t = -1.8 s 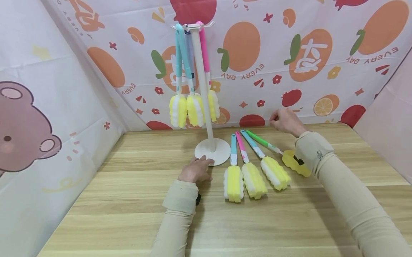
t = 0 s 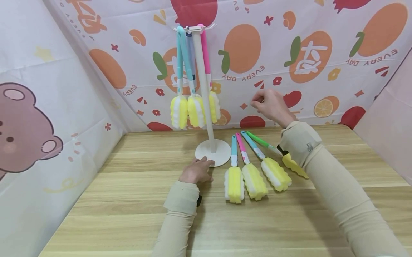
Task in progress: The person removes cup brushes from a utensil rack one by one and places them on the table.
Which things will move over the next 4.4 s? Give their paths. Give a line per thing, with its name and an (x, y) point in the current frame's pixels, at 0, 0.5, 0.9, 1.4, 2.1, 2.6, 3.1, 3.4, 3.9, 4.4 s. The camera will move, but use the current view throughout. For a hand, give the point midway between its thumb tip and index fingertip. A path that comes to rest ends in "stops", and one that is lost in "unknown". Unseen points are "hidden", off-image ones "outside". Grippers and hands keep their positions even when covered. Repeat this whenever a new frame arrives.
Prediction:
right hand: (241, 103) (235, 99) (230, 96) (222, 92) (208, 88) (199, 89) (193, 89) (187, 90) (182, 92) (178, 94)

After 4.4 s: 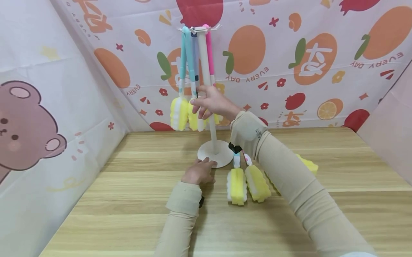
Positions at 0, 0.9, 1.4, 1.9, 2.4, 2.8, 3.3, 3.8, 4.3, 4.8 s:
teal-handled sponge cup brush: (194, 88) (194, 90) (198, 89) (194, 88) (196, 89) (197, 94) (205, 99) (214, 97) (220, 96) (225, 99)
right hand: (182, 95) (183, 96) (186, 92) (182, 91) (182, 92) (185, 96) (191, 99) (201, 97) (206, 96) (212, 100)

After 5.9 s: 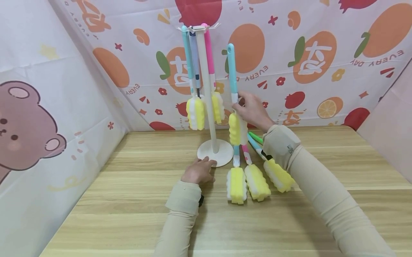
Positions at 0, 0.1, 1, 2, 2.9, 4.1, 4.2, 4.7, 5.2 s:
teal-handled sponge cup brush: (235, 100) (236, 100) (247, 104) (257, 110) (268, 117) (274, 121) (275, 122) (281, 127) (283, 133)
right hand: (222, 101) (223, 101) (235, 106) (244, 110) (255, 114) (264, 121) (265, 121) (271, 126) (273, 132)

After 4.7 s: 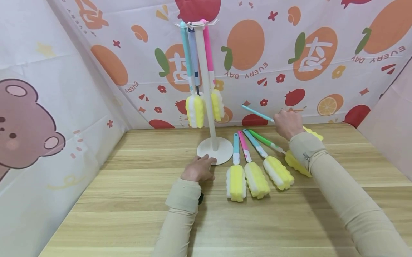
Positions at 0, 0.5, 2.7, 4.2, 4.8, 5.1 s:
teal-handled sponge cup brush: (281, 124) (283, 130) (285, 147) (273, 154) stops
right hand: (271, 124) (273, 129) (278, 146) (262, 147) (250, 122) (241, 109)

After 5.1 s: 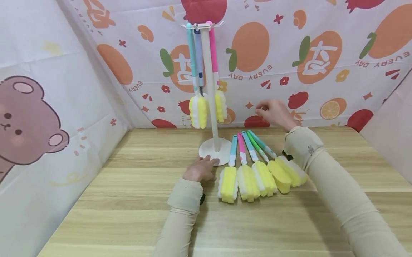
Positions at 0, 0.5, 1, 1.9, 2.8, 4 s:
right hand: (245, 111) (234, 97) (225, 91) (212, 86) (204, 85) (214, 79)

